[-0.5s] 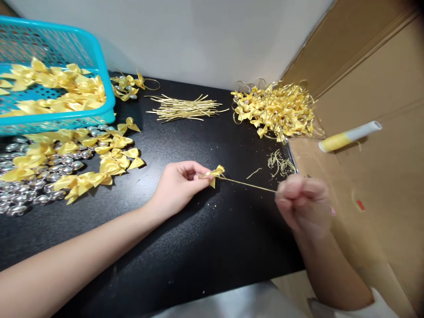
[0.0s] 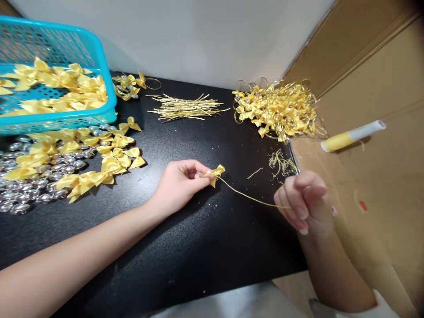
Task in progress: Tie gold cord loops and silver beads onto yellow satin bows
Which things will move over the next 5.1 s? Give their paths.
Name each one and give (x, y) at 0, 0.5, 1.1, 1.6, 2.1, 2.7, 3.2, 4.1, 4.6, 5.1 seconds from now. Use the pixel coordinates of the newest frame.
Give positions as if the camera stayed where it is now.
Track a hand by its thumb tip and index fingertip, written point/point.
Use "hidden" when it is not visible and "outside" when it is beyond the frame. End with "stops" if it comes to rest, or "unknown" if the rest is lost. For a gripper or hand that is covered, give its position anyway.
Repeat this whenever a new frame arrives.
yellow satin bow with gold loop: (217, 173) (216, 173) (216, 174) (216, 175) (217, 182) (217, 193) (216, 192) (214, 181) (214, 184) (200, 152)
thin gold thread with needle: (252, 199) (250, 187) (298, 180) (298, 174) (291, 168) (282, 176) (282, 176) (294, 177) (238, 116) (220, 142)
left hand: (219, 179)/(211, 180) (219, 179)/(211, 180) (218, 179)/(211, 181) (215, 180)/(210, 182) (216, 187)/(210, 190) (215, 196)/(208, 197) (214, 195)/(209, 197) (210, 167)/(201, 160) (237, 138)/(221, 162) (213, 119)/(221, 125)
right hand: (320, 189)/(297, 185) (297, 195)/(294, 190) outside outside/(412, 142) (387, 144)/(423, 165) (375, 139)/(372, 148) (381, 150)/(373, 147) outside (315, 39)/(279, 59) (222, 157)/(215, 163)

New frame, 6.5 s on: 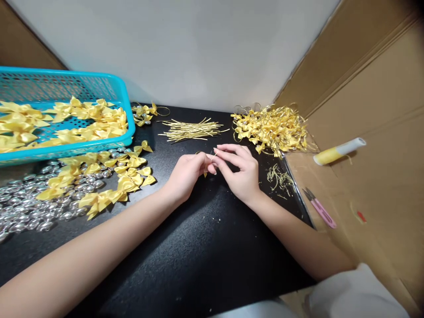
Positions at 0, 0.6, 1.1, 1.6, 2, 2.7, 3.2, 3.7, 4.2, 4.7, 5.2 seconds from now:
yellow satin bow with gold loop: (206, 172) (206, 173) (204, 171) (203, 170) (201, 167) (204, 194) (214, 191) (214, 188) stops
thin gold thread with needle: (213, 156) (215, 161) (214, 154) (213, 159) (216, 152) (220, 173) (226, 178) (233, 171) (221, 161) (219, 155) (223, 157)
left hand: (210, 162)/(213, 173) (213, 164)/(209, 175) (211, 161)/(215, 151) (196, 200)/(198, 164) (188, 163)/(195, 154) (204, 188)/(204, 187) (206, 181)/(206, 181) (218, 193)/(222, 181) (221, 170)/(216, 169) (216, 166)/(209, 159) (216, 176)/(213, 171)
right hand: (218, 158)/(210, 152) (216, 161)/(216, 164) (223, 156)/(226, 157) (224, 155)/(229, 157) (232, 148)/(238, 151) (231, 165)/(237, 165) (240, 165)/(247, 163) (241, 164)/(247, 162) (236, 146)/(244, 149) (236, 142)/(242, 145) (239, 138)/(243, 141)

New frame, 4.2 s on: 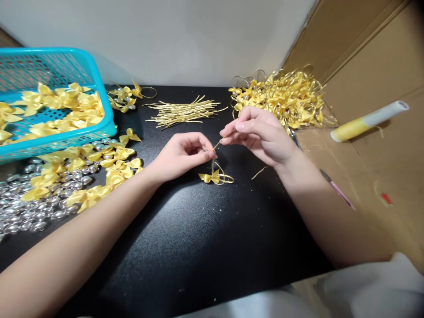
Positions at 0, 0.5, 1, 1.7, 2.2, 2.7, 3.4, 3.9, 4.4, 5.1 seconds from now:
yellow satin bow with gold loop: (211, 178) (211, 178) (211, 178) (209, 176) (209, 178) (209, 178) (208, 178) (208, 179) (209, 183) (208, 194)
thin gold thread with needle: (217, 145) (215, 138) (219, 140) (226, 142) (227, 141) (225, 150) (214, 157) (214, 159) (216, 164) (213, 153)
left hand: (218, 156)/(212, 156) (213, 152)/(203, 145) (213, 163)/(209, 158) (214, 169)/(214, 150) (215, 171)/(216, 154) (214, 171)/(212, 158) (215, 171)/(211, 159) (215, 174)/(211, 162) (215, 177)/(209, 168) (213, 185)/(211, 177)
right hand: (232, 124)/(244, 127) (234, 121)/(241, 123) (237, 115)/(243, 118) (246, 109)/(253, 113) (247, 107)/(256, 110) (233, 152)/(228, 143) (216, 169)/(220, 171) (218, 168)/(221, 171) (219, 165)/(222, 170) (221, 162)/(223, 167)

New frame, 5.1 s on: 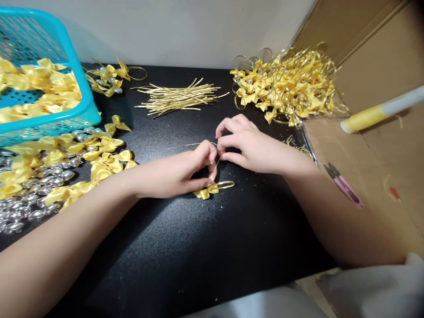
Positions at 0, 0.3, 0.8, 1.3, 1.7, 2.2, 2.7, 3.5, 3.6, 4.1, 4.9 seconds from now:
yellow satin bow with gold loop: (207, 190) (207, 192) (207, 203) (209, 209) (210, 209) (214, 209) (216, 208) (219, 210) (218, 210) (220, 205) (213, 181)
thin gold thread with needle: (213, 144) (213, 143) (213, 143) (212, 144) (213, 146) (213, 146) (214, 149) (214, 151) (215, 151) (215, 152) (211, 154)
left hand: (213, 180)/(211, 171) (214, 183)/(212, 172) (213, 194)/(215, 180) (211, 198)/(212, 203) (213, 200)/(216, 201) (212, 201)/(206, 200) (212, 201)/(210, 191) (225, 203)/(219, 205) (225, 201)/(221, 206) (224, 197)/(222, 184) (216, 173)/(207, 159)
right hand: (221, 155)/(224, 160) (221, 157)/(224, 161) (222, 158)/(224, 162) (221, 163)/(219, 164) (224, 183)/(222, 189) (220, 184)/(214, 177) (214, 194)/(214, 196) (219, 193)/(220, 195) (220, 191)/(223, 195) (225, 193)/(225, 194) (215, 165)/(220, 170)

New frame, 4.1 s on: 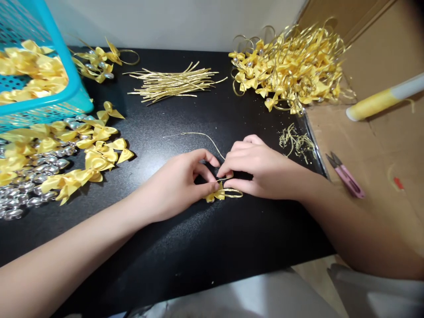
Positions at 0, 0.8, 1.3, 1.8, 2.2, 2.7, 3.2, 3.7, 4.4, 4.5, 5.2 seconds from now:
yellow satin bow with gold loop: (216, 193) (208, 169) (208, 179) (207, 175) (214, 171) (220, 170) (221, 177) (225, 180) (227, 177) stops
thin gold thread with needle: (211, 140) (207, 142) (207, 144) (214, 151) (211, 144) stops
pink thread snips: (346, 175) (346, 175) (346, 175) (346, 175) (346, 175) (344, 171) (312, 156) (236, 178) (236, 172) (236, 171) (230, 171)
left hand: (220, 186)/(219, 174) (212, 162)/(202, 147) (210, 174)/(203, 162) (208, 170)/(197, 156) (218, 167)/(218, 169) (220, 171)/(222, 172) (216, 173)/(229, 176) (226, 180)/(224, 177) (220, 175)/(222, 177) stops
right hand: (222, 182)/(222, 183) (211, 153)/(216, 159) (213, 153)/(219, 160) (219, 146)/(224, 152) (230, 141)/(230, 141) (336, 174)/(341, 172) (309, 160)/(301, 161) (241, 183)/(241, 180) (242, 174)/(255, 179) (242, 174)/(256, 180) (239, 172)/(255, 179)

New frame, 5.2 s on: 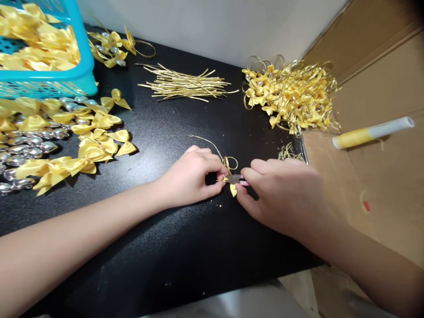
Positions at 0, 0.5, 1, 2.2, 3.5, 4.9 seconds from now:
yellow satin bow with gold loop: (231, 185) (230, 184) (230, 184) (230, 181) (225, 177) (230, 172)
thin gold thread with needle: (217, 149) (217, 149) (217, 149) (181, 117) (177, 114) (177, 114)
pink thread snips: (240, 180) (239, 180) (234, 178) (328, 187) (342, 202) (342, 202)
left hand: (222, 181)/(224, 183) (223, 181)/(224, 183) (222, 181)/(223, 184) (130, 47)/(153, 49) (231, 173)/(227, 176) (223, 178)/(214, 190)
right hand: (243, 181)/(257, 190) (243, 180)/(256, 191) (244, 179)/(255, 190) (324, 186)/(324, 180) (228, 179)/(233, 188) (237, 172)/(241, 188)

